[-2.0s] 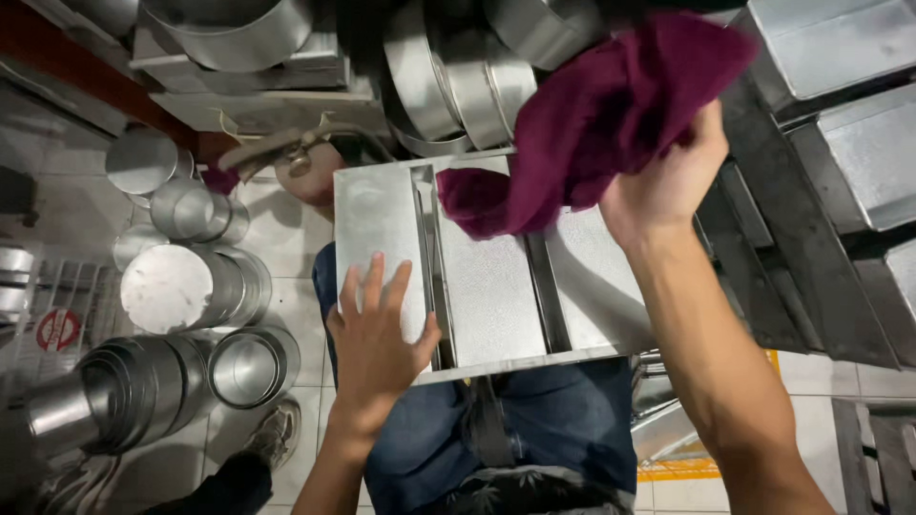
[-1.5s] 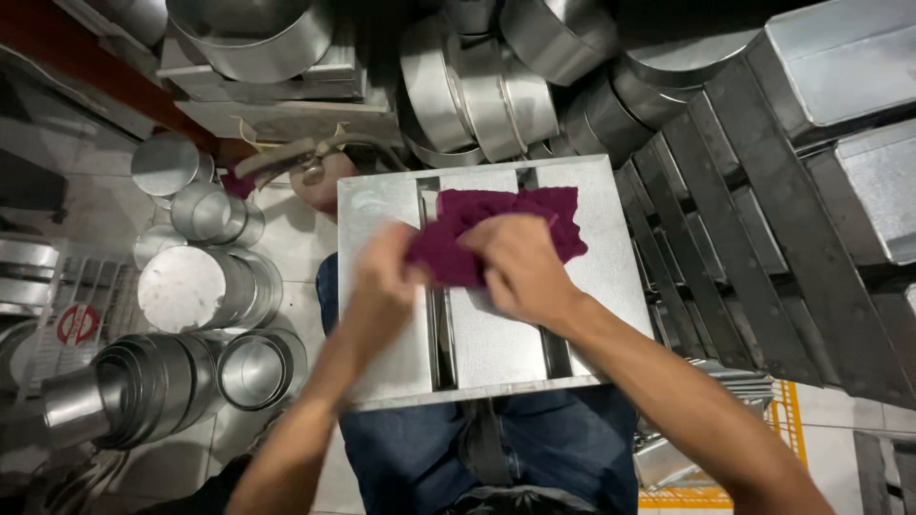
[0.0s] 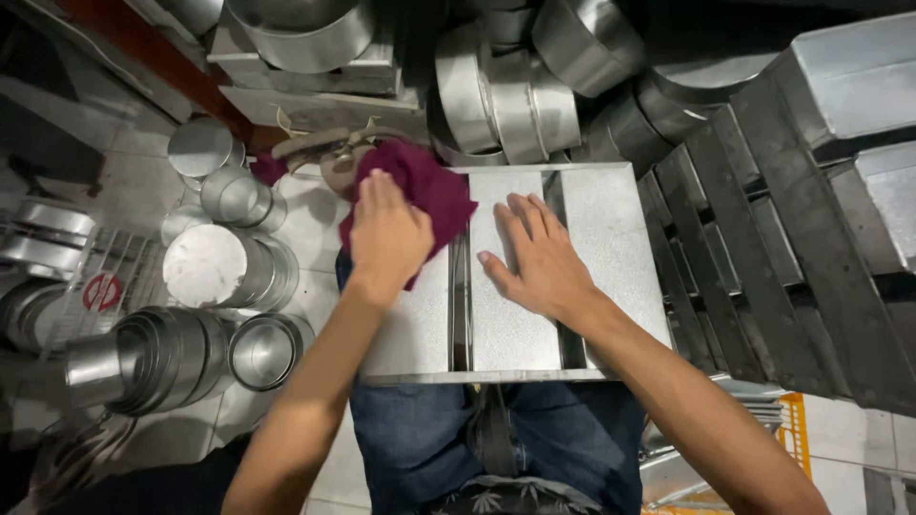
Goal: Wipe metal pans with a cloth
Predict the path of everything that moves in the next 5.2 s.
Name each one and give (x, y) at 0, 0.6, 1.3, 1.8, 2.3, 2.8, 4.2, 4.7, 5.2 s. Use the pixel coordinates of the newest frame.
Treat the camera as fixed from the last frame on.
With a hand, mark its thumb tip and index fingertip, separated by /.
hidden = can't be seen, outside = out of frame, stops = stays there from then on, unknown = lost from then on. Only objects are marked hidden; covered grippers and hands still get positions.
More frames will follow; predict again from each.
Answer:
maroon cloth: (412, 203) (418, 207) (420, 202) (421, 335) (434, 232) (434, 342) (409, 217) (394, 331) (409, 283)
left hand: (421, 220)/(392, 185) (437, 222)/(413, 183) (443, 220)/(429, 174) (438, 364)/(455, 339) (454, 244)/(444, 235) (464, 386)/(433, 374) (378, 214)/(379, 186) (405, 351)/(378, 291) (366, 189)/(387, 158)
right hand: (482, 265)/(498, 217) (474, 277)/(493, 217) (475, 278)/(494, 216) (486, 268)/(486, 222) (493, 270)/(490, 222) (492, 269)/(485, 224) (485, 275)/(496, 221) (476, 267)/(503, 213) (499, 233)/(554, 182)

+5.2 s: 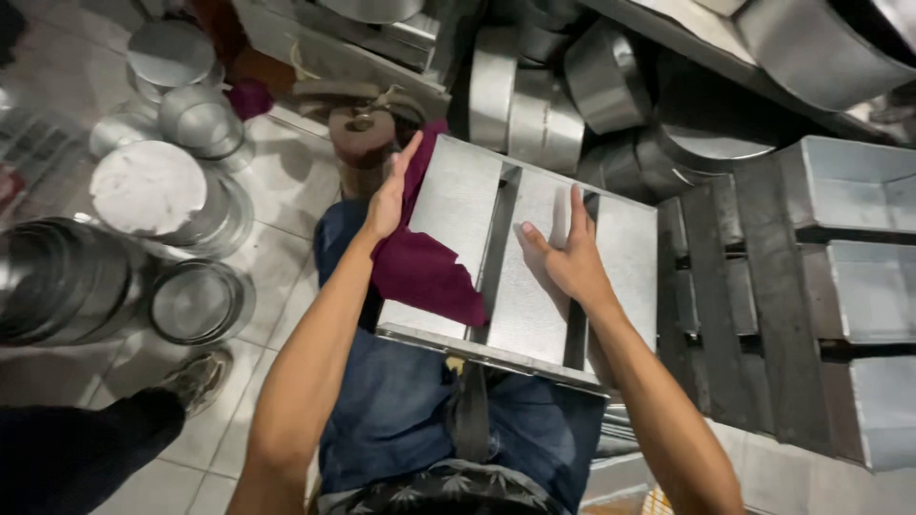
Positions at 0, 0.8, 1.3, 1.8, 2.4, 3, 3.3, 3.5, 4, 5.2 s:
metal triple loaf pan: (532, 263) (658, 168) (645, 258) (566, 348) (561, 282) (729, 338) (689, 328) (678, 340) (677, 277) (683, 454)
maroon cloth: (418, 257) (467, 386) (423, 179) (392, 342) (861, 445) (794, 398) (774, 379) (836, 399) (768, 357) outside
left hand: (405, 152)/(428, 128) (446, 236)/(460, 165) (633, 173)/(714, 141) (584, 315)/(650, 292) (801, 421)/(863, 389) (724, 299)/(726, 215) (705, 268)/(625, 254) (712, 266)/(627, 264) (674, 210)/(587, 218) (646, 376)/(575, 379)
right hand: (525, 230)/(578, 198) (781, 215)/(864, 153) (743, 399)/(712, 412) (649, 308)/(642, 344) (764, 303)/(779, 305) (688, 411)/(756, 336) (804, 381)/(851, 324) (703, 385)/(745, 314) (822, 298)/(854, 258) outside

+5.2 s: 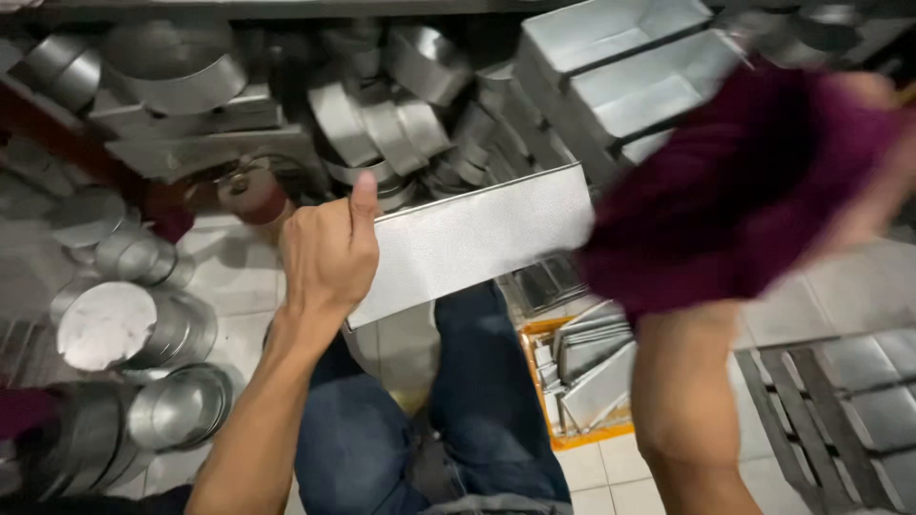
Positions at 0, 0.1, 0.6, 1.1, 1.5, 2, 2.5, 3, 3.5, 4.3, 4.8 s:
metal triple loaf pan: (465, 243) (476, 244) (478, 280) (490, 282) (422, 262) (418, 274) (438, 269) (436, 256) (440, 261) (434, 251) (454, 264)
maroon cloth: (737, 186) (626, 214) (562, 280) (469, 316) (663, 269) (455, 326) (469, 335) (461, 342) (387, 372) (432, 354) (536, 312)
left hand: (366, 189)/(382, 238) (394, 184)/(408, 223) (442, 257)/(406, 303) (434, 292)/(404, 332) (394, 365)/(372, 389) (369, 393)/(364, 392) (371, 299)/(360, 277) (364, 291)/(348, 249) (366, 304)/(349, 263) (370, 305)/(335, 271) (387, 320)/(347, 274)
right hand: (712, 270)/(669, 226) (710, 200)/(701, 161) (592, 263)/(587, 224) (449, 321)/(456, 283) (700, 229)/(707, 216) (495, 354)/(479, 351) (492, 359)/(485, 355) (485, 355)/(468, 345) (407, 376)/(391, 371) (417, 371)/(420, 357) (485, 336)/(490, 320)

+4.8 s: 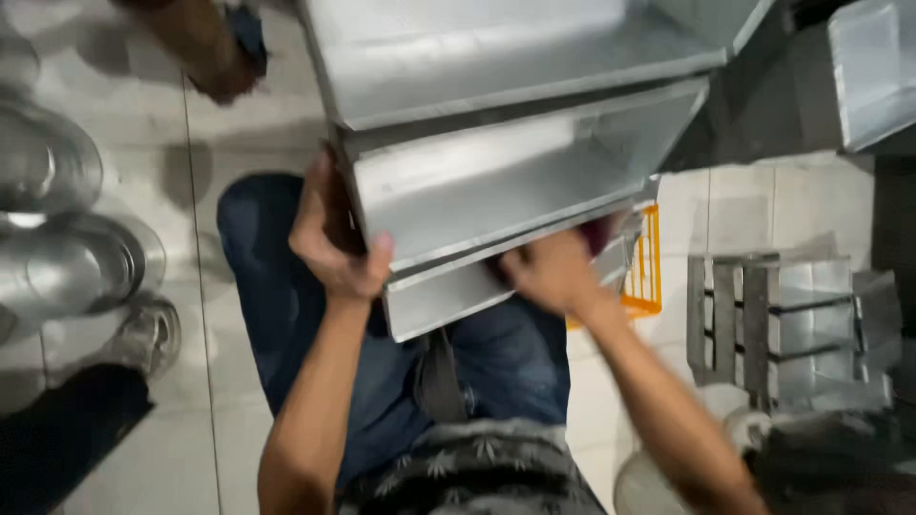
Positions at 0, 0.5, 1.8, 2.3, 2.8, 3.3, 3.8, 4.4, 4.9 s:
metal triple loaf pan: (508, 179) (492, 158) (419, 124) (429, 120) (430, 121) (447, 116) (427, 116) (432, 115) (434, 111)
maroon cloth: (572, 243) (541, 243) (492, 154) (380, 209) (378, 245) (418, 217) (548, 147) (547, 153) (621, 137)
left hand: (396, 252)/(331, 165) (377, 232)/(318, 154) (343, 171)/(319, 158) (336, 152)/(316, 136) (343, 168)/(327, 154) (363, 167)/(337, 156) (368, 164)/(336, 148) (364, 158)/(330, 139) (360, 166)/(321, 140)
right hand: (502, 263)/(507, 240) (517, 266)/(533, 242) (468, 191)/(502, 167) (384, 256)/(386, 238) (369, 274)/(390, 283) (406, 221)/(419, 202) (558, 164)/(601, 80) (559, 161)/(567, 86) (635, 153)/(657, 101)

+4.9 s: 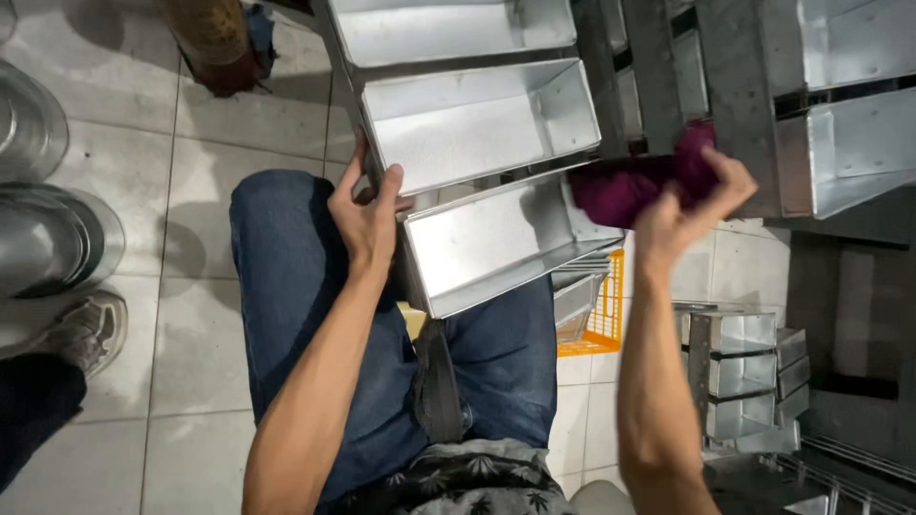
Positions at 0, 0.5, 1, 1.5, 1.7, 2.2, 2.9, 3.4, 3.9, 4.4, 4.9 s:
metal triple loaf pan: (478, 134) (494, 143) (590, 122) (724, 112) (672, 99) (609, 188) (572, 220) (550, 196) (595, 226) (639, 237) (677, 229)
maroon cloth: (644, 183) (550, 238) (742, 241) (628, 234) (733, 204) (616, 211) (600, 207) (448, 264) (463, 257) (606, 233) (557, 253)
left hand: (400, 175)/(362, 144) (401, 194)/(361, 150) (479, 231)/(451, 118) (589, 267)/(641, 169) (539, 237)/(512, 109) (488, 262)/(434, 144) (458, 246)/(409, 129) (423, 282)/(371, 189) (462, 272)/(426, 151) (505, 290)/(478, 165) (522, 284)/(522, 169)
right hand: (652, 200)/(684, 158) (543, 241)/(555, 227) (824, 255)/(793, 220) (693, 240)/(679, 231) (776, 229)/(807, 214) (612, 227)/(644, 177) (544, 240)/(550, 204) (451, 292)/(459, 268) (478, 282)/(478, 265) (593, 241)/(601, 232) (537, 322)/(525, 294)

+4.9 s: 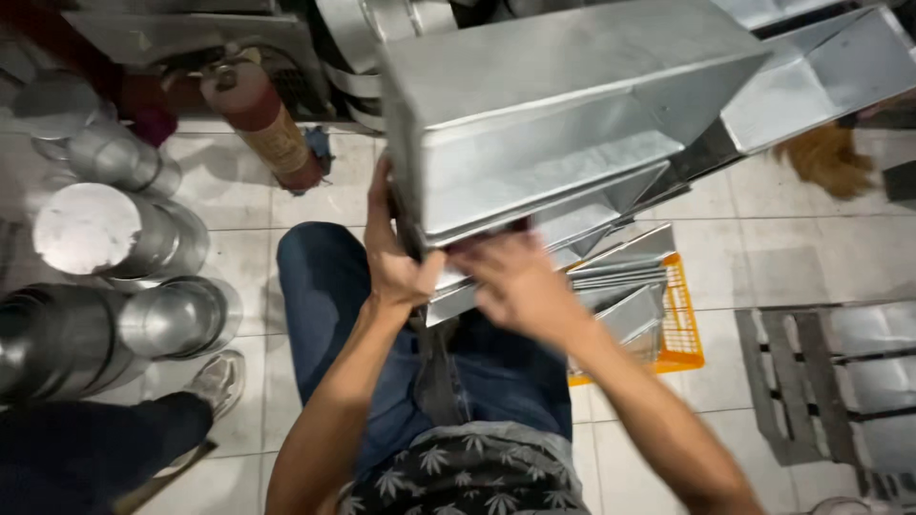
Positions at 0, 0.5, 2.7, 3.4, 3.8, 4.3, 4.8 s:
metal triple loaf pan: (537, 186) (552, 180) (552, 198) (510, 199) (541, 202) (536, 188) (461, 166)
maroon cloth: (487, 237) (497, 230) (514, 276) (495, 258) (514, 262) (500, 291) (621, 241)
left hand: (432, 256)/(383, 168) (457, 243)/(405, 148) (592, 135)/(586, 108) (277, 255)/(241, 267) (404, 265)/(379, 199) (399, 254)/(376, 196) (303, 168)/(288, 77)
right hand: (484, 298)/(468, 276) (457, 291)/(456, 281) (511, 284)/(495, 272) (493, 270)/(485, 268) (508, 289)/(502, 283) (512, 296)/(509, 297) (661, 248)/(635, 238)

